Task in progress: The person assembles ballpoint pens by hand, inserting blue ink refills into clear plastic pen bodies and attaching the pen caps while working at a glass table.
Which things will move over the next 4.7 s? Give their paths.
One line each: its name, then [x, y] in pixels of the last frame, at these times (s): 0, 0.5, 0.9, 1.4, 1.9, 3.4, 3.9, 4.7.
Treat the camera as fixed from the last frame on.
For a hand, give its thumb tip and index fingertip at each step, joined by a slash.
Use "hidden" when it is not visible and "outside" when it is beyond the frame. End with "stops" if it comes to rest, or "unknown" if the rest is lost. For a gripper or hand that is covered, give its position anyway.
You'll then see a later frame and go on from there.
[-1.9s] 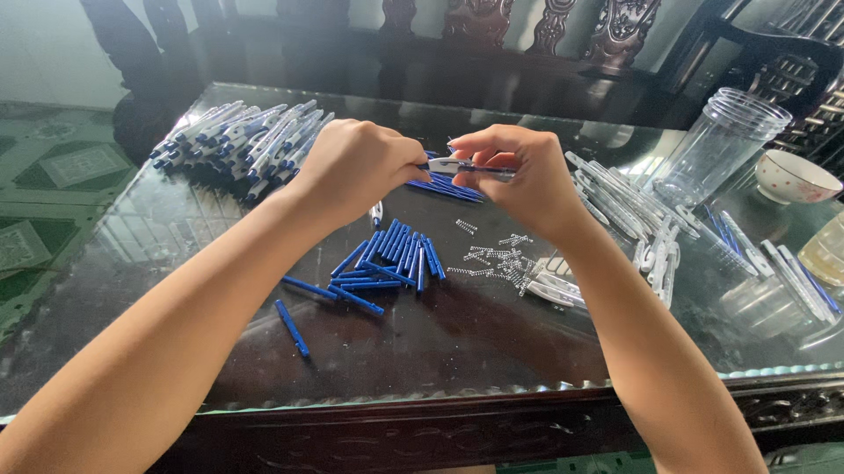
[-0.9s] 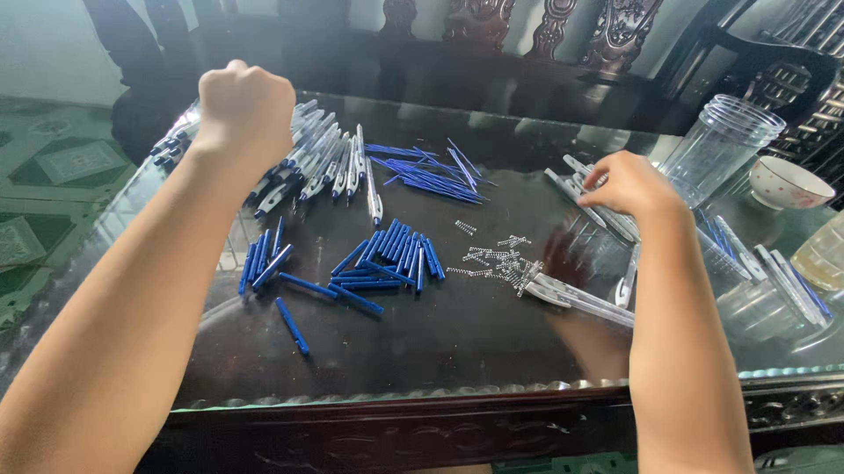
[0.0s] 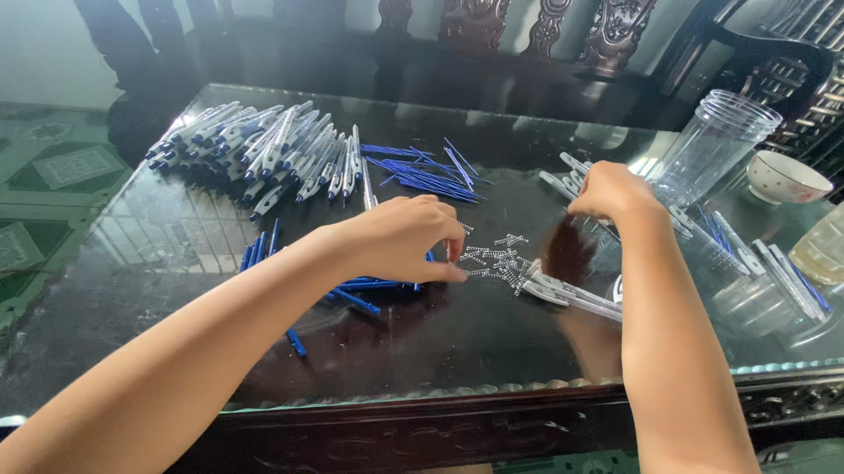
clear pen barrel with white clip: hidden [506, 159] [491, 188] [479, 190] [478, 184] [470, 171] [473, 170] [479, 158]
small metal spring: hidden hidden hidden [440, 172] [437, 161] [434, 138] [440, 142] hidden
left hand: [460, 275]/[448, 263] [456, 266]/[450, 264] [431, 172]/[429, 176] [431, 160]/[434, 162] [417, 149]/[422, 151] [421, 138]/[421, 138] [429, 146]/[441, 131] [387, 190]/[369, 162]
right hand: [569, 217]/[580, 214] [519, 175]/[516, 199] [505, 196]/[493, 202] [488, 206]/[478, 206] [487, 202]/[481, 203] [478, 191]/[469, 196] [476, 187]/[471, 194] [481, 154]/[482, 187]

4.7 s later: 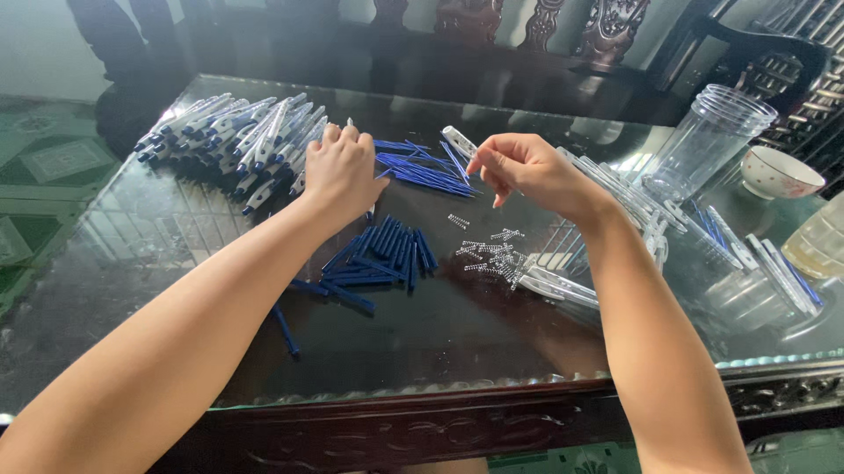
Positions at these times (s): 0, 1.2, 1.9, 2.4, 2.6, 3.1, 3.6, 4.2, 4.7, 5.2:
clear pen barrel with white clip: [473, 151] [471, 165] [470, 174] [475, 181] [474, 180] [474, 181] [448, 184] [453, 194] stops
blue plastic pen tube: hidden hidden hidden hidden hidden hidden hidden [264, 244] [307, 228] [385, 169]
left hand: [381, 185]/[363, 156] [367, 194]/[362, 182] [339, 192]/[335, 173] [372, 162]/[363, 171] [373, 168]/[365, 175] [371, 162]/[365, 171] [420, 179]/[407, 161] [269, 236]/[260, 227] [323, 218]/[311, 217] [381, 193]/[392, 171]
right hand: [476, 147]/[477, 181] [473, 164]/[477, 190] [474, 173]/[470, 189] [477, 184]/[463, 185] [474, 183]/[460, 185] [474, 184]/[461, 184] [441, 197]/[416, 171] [443, 201]/[414, 189] stops

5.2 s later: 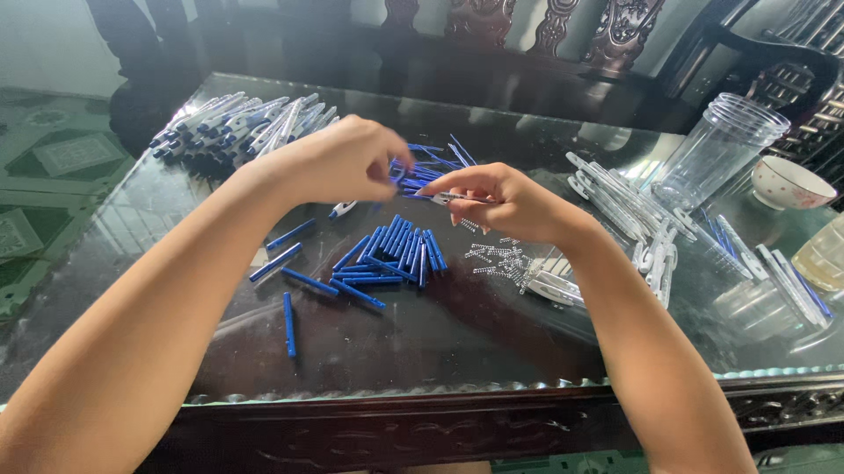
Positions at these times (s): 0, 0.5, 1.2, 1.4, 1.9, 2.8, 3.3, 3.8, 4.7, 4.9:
clear pen barrel with white clip: [463, 199] [470, 187] [473, 180] [473, 176] [471, 179] [470, 175] hidden hidden hidden hidden
clear pen barrel with white clip: hidden hidden hidden hidden hidden hidden hidden hidden [566, 206] [553, 194]
blue plastic pen tube: [397, 171] [410, 146] [408, 146] [405, 145] [429, 163] hidden hidden hidden hidden hidden
left hand: [393, 195]/[404, 174] [406, 159]/[399, 137] [396, 144]/[394, 137] [396, 141]/[401, 137] [414, 164]/[418, 153] [430, 175]/[416, 171] [266, 114]/[267, 127] [350, 141]/[301, 138] [450, 236]/[457, 241] [455, 238]/[460, 239]
right hand: [451, 208]/[422, 192] [453, 197]/[428, 182] [459, 188]/[434, 167] [462, 187]/[439, 166] [453, 194]/[441, 168] [451, 189]/[445, 143] [572, 184]/[574, 172] [594, 209]/[594, 203] [569, 213]/[581, 216] [548, 209]/[562, 207]

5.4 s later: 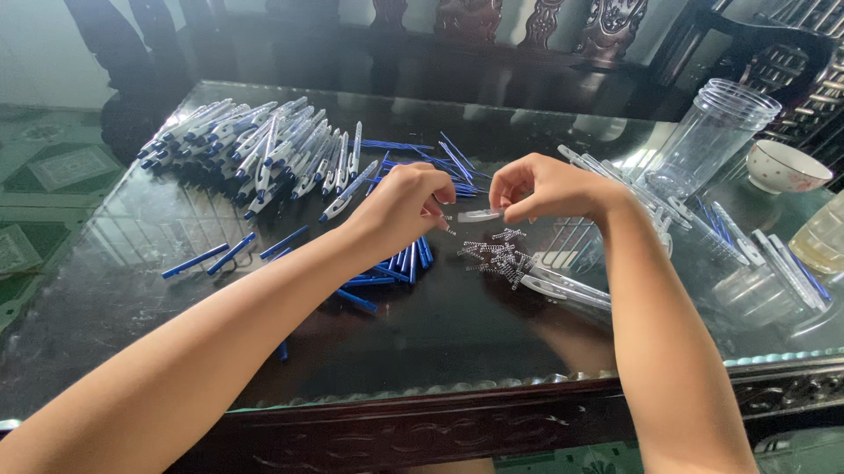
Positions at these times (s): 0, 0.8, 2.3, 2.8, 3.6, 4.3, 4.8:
clear pen barrel with white clip: [493, 213] [482, 206] [499, 157] [514, 177] [487, 179] [463, 187] [465, 191]
thin blue ink refill: hidden hidden hidden [404, 169] [430, 159] hidden hidden
left hand: [440, 221]/[447, 207] [442, 211]/[448, 202] [399, 193]/[387, 187] [393, 182]/[378, 184] [392, 153]/[393, 163] [369, 197]/[352, 172] [298, 231]/[304, 219]
right hand: [503, 225]/[504, 216] [496, 215]/[499, 208] [492, 169]/[476, 163] [494, 128]/[509, 184] [468, 155]/[475, 190] [453, 180]/[430, 171] [454, 181]/[434, 179]

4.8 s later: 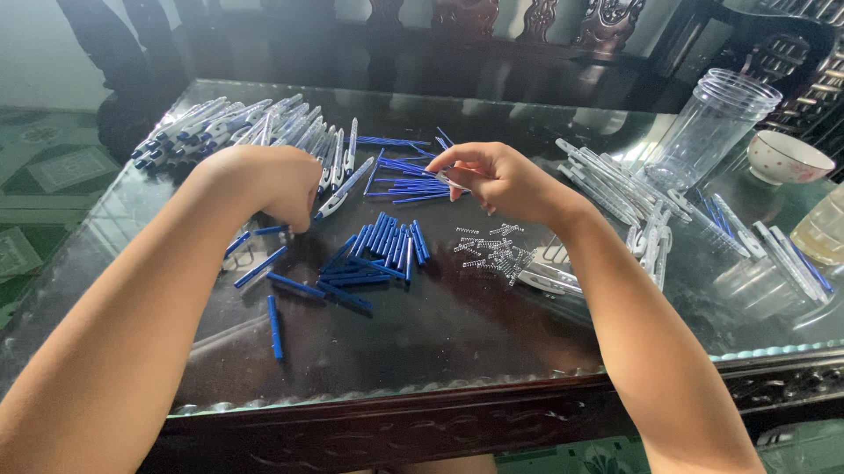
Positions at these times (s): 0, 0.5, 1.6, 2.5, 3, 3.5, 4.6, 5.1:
clear pen barrel with white clip: [460, 186] [456, 195] [460, 183] [454, 159] [453, 162] [453, 159] hidden hidden
blue plastic pen tube: [277, 229] [373, 141] [370, 130] [412, 146] hidden hidden hidden hidden
left hand: [293, 228]/[300, 216] [372, 127]/[381, 121] [368, 116]/[372, 109] [403, 153]/[413, 155] [412, 161]/[403, 166] [412, 166]/[404, 168] [260, 111]/[244, 120] [272, 149]/[249, 152]
right hand: [449, 176]/[429, 174] [436, 185]/[417, 190] [445, 172]/[427, 175] [437, 171]/[432, 148] [433, 176]/[429, 151] [434, 172]/[428, 153] [569, 178]/[573, 156] [576, 192]/[583, 186]

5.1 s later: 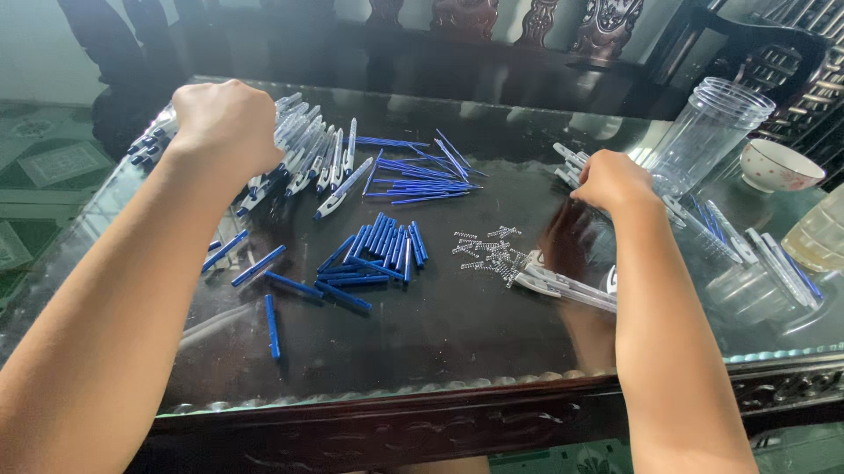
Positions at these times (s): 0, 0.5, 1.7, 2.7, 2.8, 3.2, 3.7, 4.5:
clear pen barrel with white clip: hidden hidden [487, 198] [480, 197] [478, 196] [492, 171] [490, 180] [507, 189]
left hand: [272, 147]/[249, 150] [369, 141]/[312, 152] [437, 198]/[434, 201] [438, 192]/[432, 211] [438, 191]/[432, 212] [404, 207]/[398, 200] [398, 200]/[389, 203] [404, 193]/[396, 197]
right hand: [574, 196]/[581, 191] [596, 197]/[597, 203] [488, 208]/[478, 202] [476, 206]/[466, 198] [469, 208]/[459, 194] [480, 168]/[468, 152] [479, 193]/[466, 179] [501, 202]/[489, 192]

